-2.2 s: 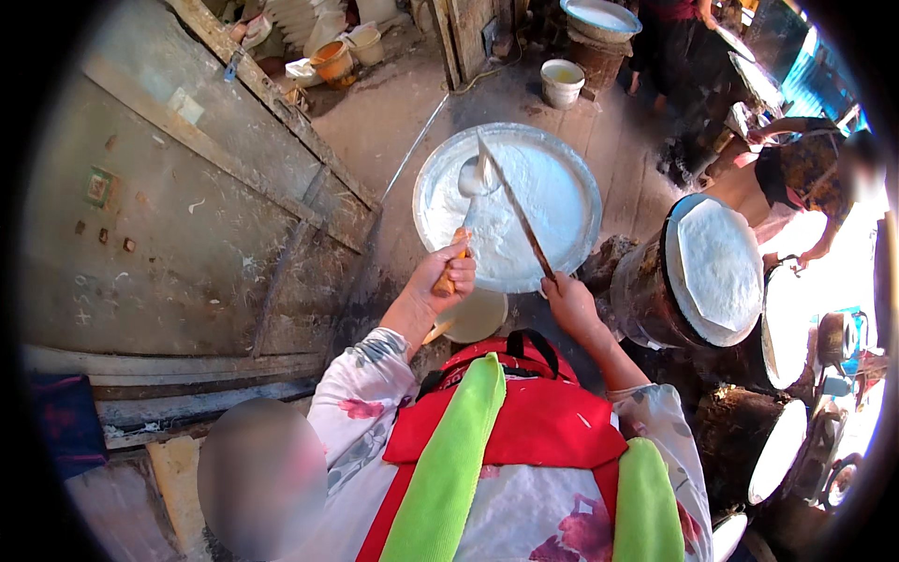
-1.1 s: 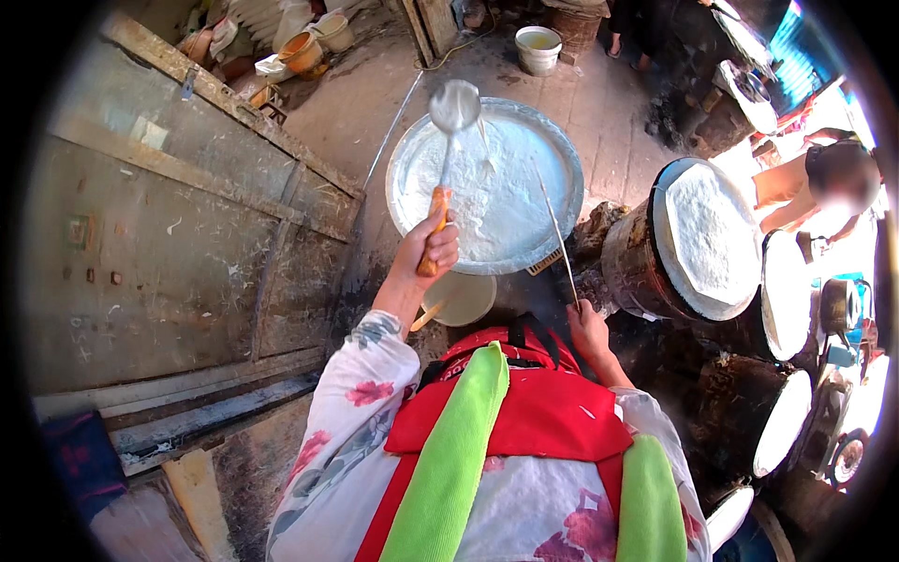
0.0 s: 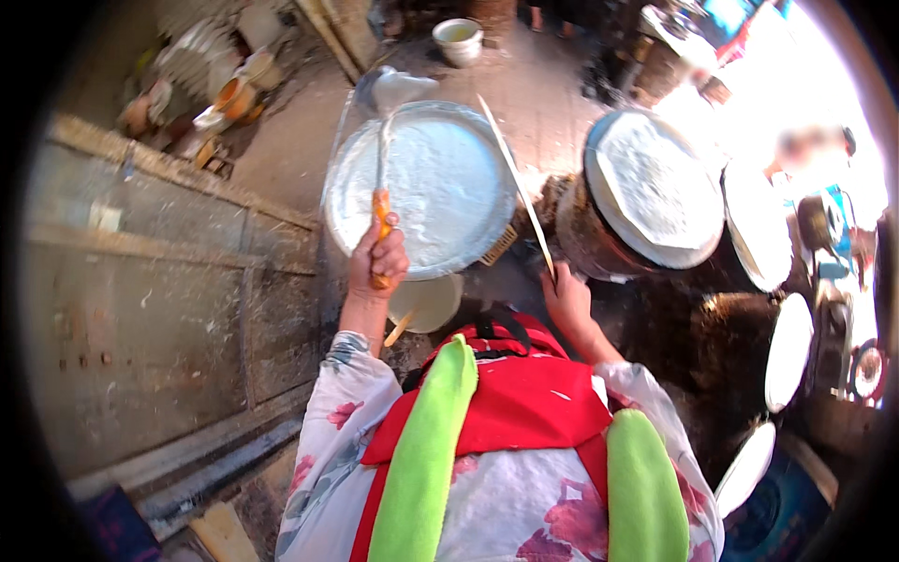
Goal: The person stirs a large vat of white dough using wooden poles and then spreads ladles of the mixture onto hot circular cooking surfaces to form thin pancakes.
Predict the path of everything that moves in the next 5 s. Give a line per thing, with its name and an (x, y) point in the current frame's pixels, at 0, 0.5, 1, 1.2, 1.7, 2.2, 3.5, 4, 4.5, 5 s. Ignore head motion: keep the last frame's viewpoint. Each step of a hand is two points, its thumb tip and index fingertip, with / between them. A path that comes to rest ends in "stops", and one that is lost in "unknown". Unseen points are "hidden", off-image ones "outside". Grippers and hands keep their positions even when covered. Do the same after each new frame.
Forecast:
metal ladle with orange handle: (382, 180) (386, 200) (418, 199) (445, 198) (471, 258) (482, 256) (422, 196) (499, 157) (713, 207) (693, 179)
long flat spreading knife: (517, 185) (562, 134) (742, 128) (840, 241) (705, 519) outside (699, 436) (652, 258) (711, 242) (712, 226)
thin round white pancake: (657, 183) (657, 183) (699, 161) (753, 239) (611, 494) outside hidden hidden hidden hidden
left hand: (375, 216)/(388, 222) (387, 224)/(390, 233) (404, 222)/(414, 230) (426, 228)/(437, 239) (445, 257)/(450, 273) (460, 252)/(463, 262) (397, 225)/(409, 238) (483, 184)/(488, 199) (703, 235)/(694, 239) (675, 217)/(665, 199)
right hand: (547, 275)/(556, 271) (614, 192)/(622, 195) (719, 192)/(718, 199) (783, 280)/(778, 281) (656, 528)/(655, 522) outside (628, 473)/(637, 468) (630, 326)/(624, 318) (693, 295)/(689, 284) (694, 277)/(695, 270)

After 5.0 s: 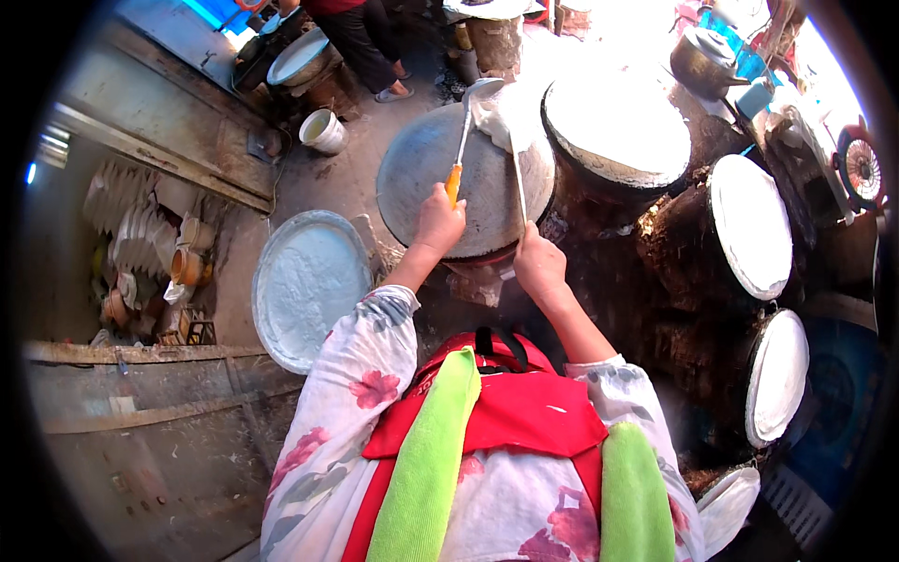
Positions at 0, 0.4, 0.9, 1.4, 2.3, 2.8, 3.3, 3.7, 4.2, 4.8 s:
metal ladle with orange handle: (461, 152) (420, 166) (385, 195) (369, 210) (339, 224) (338, 231) (358, 256) (401, 280) (309, 293) (315, 295)
long flat spreading knife: (518, 176) (483, 163) (482, 150) (481, 138) (446, 175) (476, 154) (459, 215) (550, 240) (482, 235) (467, 244)
left hand: (465, 202)/(446, 194) (428, 216)/(411, 214) (403, 236)/(394, 240) (384, 252)/(380, 255) (355, 268)/(364, 267) (349, 273)/(363, 273) (369, 294)/(371, 301) (397, 345)/(387, 339) (326, 334)/(330, 336) (329, 332)/(336, 335)
right hand: (529, 240)/(534, 230) (518, 231)/(519, 219) (526, 211)/(527, 204) (528, 190)/(528, 189) (524, 198)/(525, 197) (524, 178)/(524, 177) (554, 238)/(553, 233) (587, 325)/(586, 312) (496, 304)/(496, 308) (508, 311)/(515, 316)

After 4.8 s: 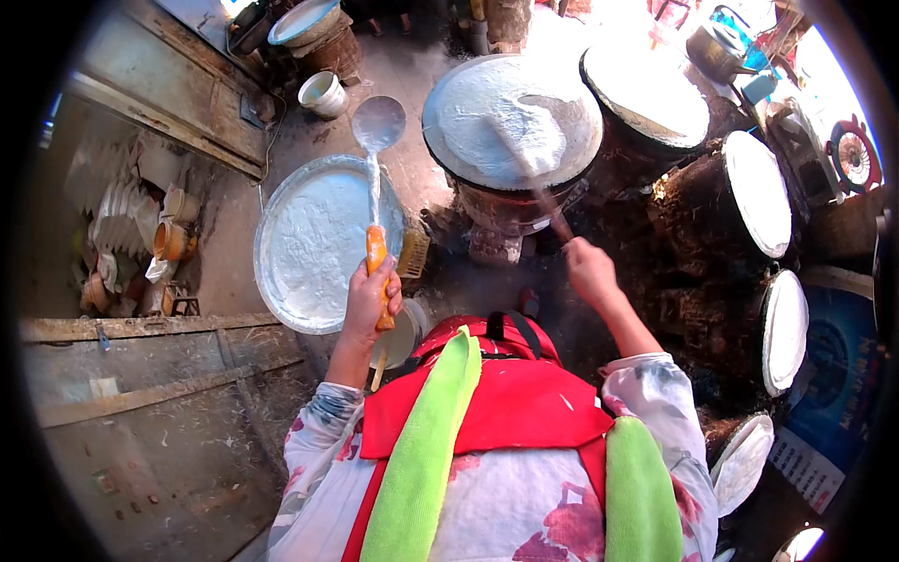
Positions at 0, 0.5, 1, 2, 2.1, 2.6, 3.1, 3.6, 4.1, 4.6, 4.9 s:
metal ladle with orange handle: (375, 211) (419, 192) (452, 174) (472, 166) (468, 168) (453, 147) (457, 147) (424, 150) (464, 139) (603, 213) (628, 244)
long flat spreading knife: (531, 176) (573, 140) (578, 95) (553, 107) (537, 109) (600, 119) (540, 130) (510, 103) (578, 151) (698, 296) (774, 411)
left hand: (390, 254)/(395, 260) (425, 238)/(426, 248) (456, 220)/(461, 227) (472, 206)/(480, 215) (467, 206)/(474, 217) (456, 183)/(453, 194) (460, 177)/(455, 189) (414, 177)/(426, 186) (433, 170)/(454, 183) (562, 209)/(573, 232) (594, 244)/(598, 262)
right hand: (572, 243)/(574, 250) (601, 209)/(602, 217) (617, 145)/(618, 149) (602, 158)/(600, 160) (601, 158)/(600, 159) (604, 185)/(606, 186) (554, 188)/(558, 196) (537, 172)/(541, 175) (571, 232)/(577, 238) (653, 366)/(655, 374) (727, 443)/(725, 448)

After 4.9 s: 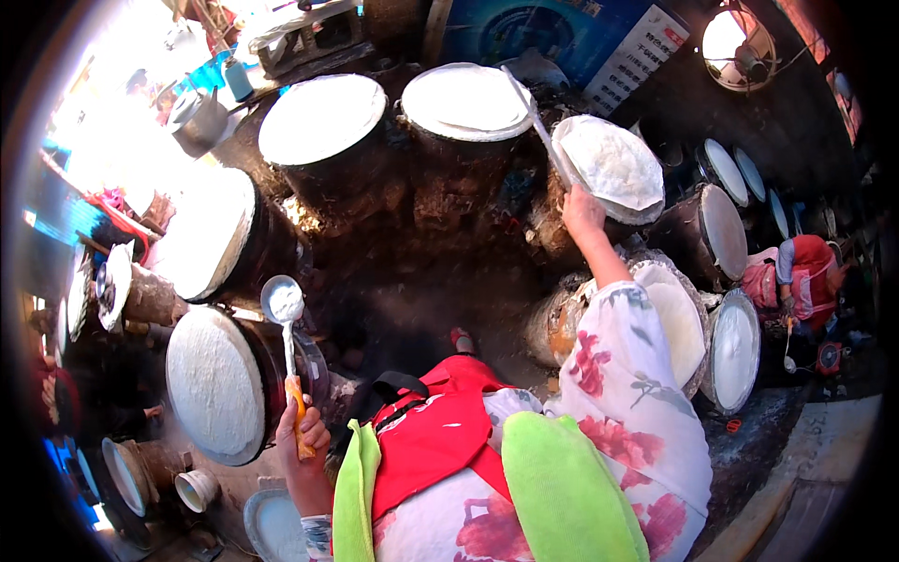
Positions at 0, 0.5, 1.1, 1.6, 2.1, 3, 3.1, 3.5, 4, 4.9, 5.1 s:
metal ladle with orange handle: (291, 362) (356, 282) (421, 229) (455, 226) (405, 227) (345, 277) (347, 267) (392, 247) (418, 249) (335, 543) outside
long flat spreading knife: (539, 129) (540, 125) (804, 196) (708, 400) (566, 87) (555, 8) (632, 21) (789, 292) (701, 384) (377, 372) (364, 424)
thin round white pancake: (611, 163) (612, 162) (712, 183) (675, 311) (675, 311) (675, 311) (675, 311) (675, 311) hidden hidden hidden
thin round white pancake: (468, 100) (468, 100) (468, 100) (468, 100) (468, 100) (507, 49) (554, 61) (707, 255) (661, 323) stops
left hand: (287, 399)/(303, 399) (347, 313)/(364, 312) (408, 250)/(418, 257) (433, 243)/(442, 252) (393, 256)/(406, 260) (345, 316)/(360, 309) (347, 303)/(362, 298) (374, 278)/(391, 280) (397, 271)/(414, 278) (366, 551)/(374, 539) outside
right hand: (565, 195)/(571, 197) (578, 178)/(586, 176) (762, 217)/(757, 220) (683, 403)/(681, 406) (596, 204)/(602, 203) (552, 47)/(555, 51) (618, 50)/(619, 56) (747, 293)/(745, 295) (681, 391)/(678, 397) (434, 347)/(434, 344) (418, 390)/(415, 385)

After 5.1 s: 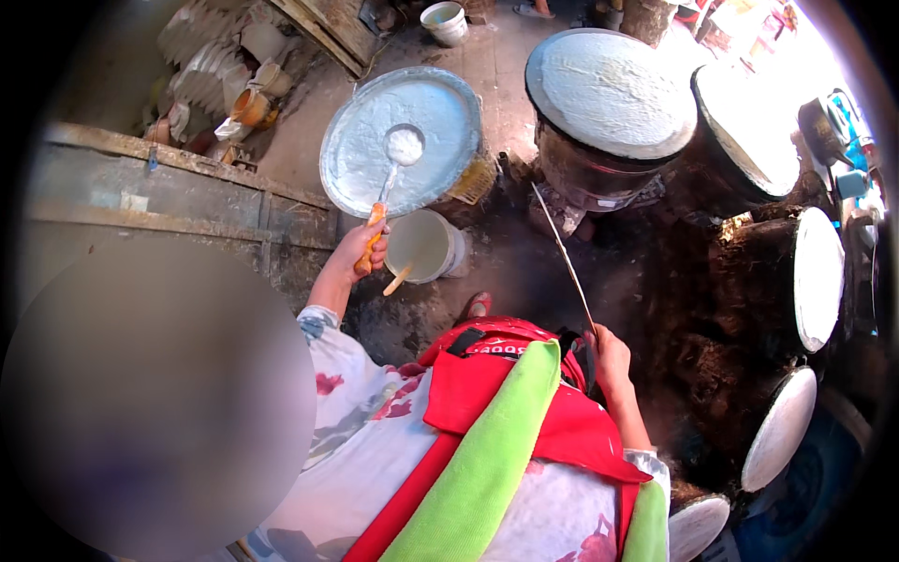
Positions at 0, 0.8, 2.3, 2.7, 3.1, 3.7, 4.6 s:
metal ladle with orange handle: (384, 197) (371, 199) (345, 160) (538, 143) (766, 346) (801, 455) outside
long flat spreading knife: (565, 260) (419, 209) (497, 174) (657, 267) (724, 397) (718, 482) (629, 561)
left hand: (383, 220)/(387, 232) (364, 210)/(367, 220) (344, 176)/(347, 188) (503, 164)/(508, 188) (746, 342)/(737, 358) (801, 442)/(793, 445) (658, 546)/(665, 539)
right hand: (590, 333)/(592, 328) (434, 255)/(425, 273) (499, 256)/(492, 275) (614, 332)/(594, 338) (666, 427)/(664, 418) (682, 470)/(683, 464) (626, 534)/(623, 528)

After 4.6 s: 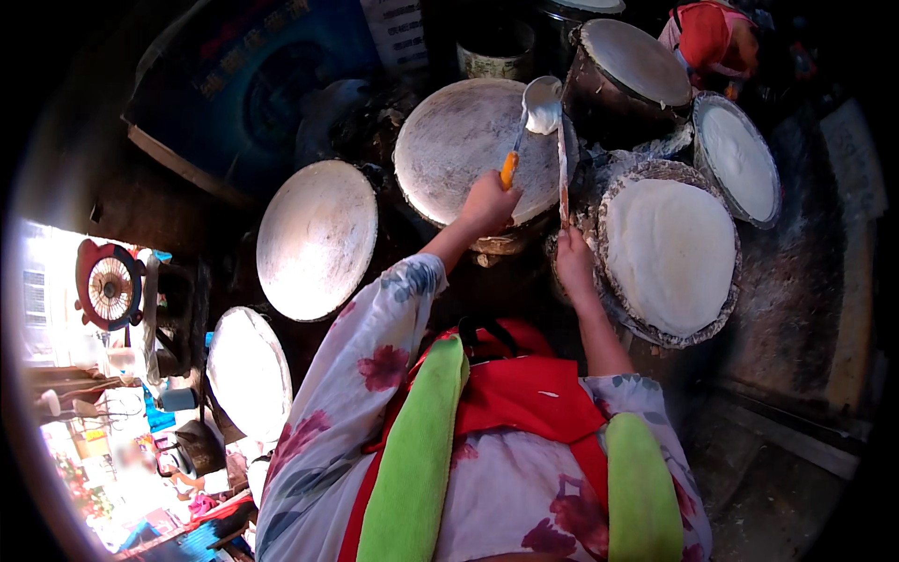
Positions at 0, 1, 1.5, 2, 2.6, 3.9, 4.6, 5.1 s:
metal ladle with orange handle: (515, 148) (425, 156) (399, 186) (382, 205) (377, 234) (442, 271) (361, 279) (373, 267)
long flat spreading knife: (562, 166) (496, 131) (525, 115) (475, 141) (487, 105) (545, 194) (457, 221) (550, 181)
left hand: (521, 191)/(506, 190) (436, 201)/(416, 195) (414, 230)/(396, 230) (400, 248)/(394, 254) (396, 276)/(393, 282) (436, 337)/(417, 318) (384, 328)/(382, 326) (394, 318)/(391, 316)
right hand: (561, 231)/(560, 233) (542, 191)/(542, 187) (555, 174)/(554, 168) (540, 183)/(536, 176) (544, 155)/(542, 150) (593, 280)/(592, 272) (509, 283)/(514, 283) (569, 251)/(570, 257)

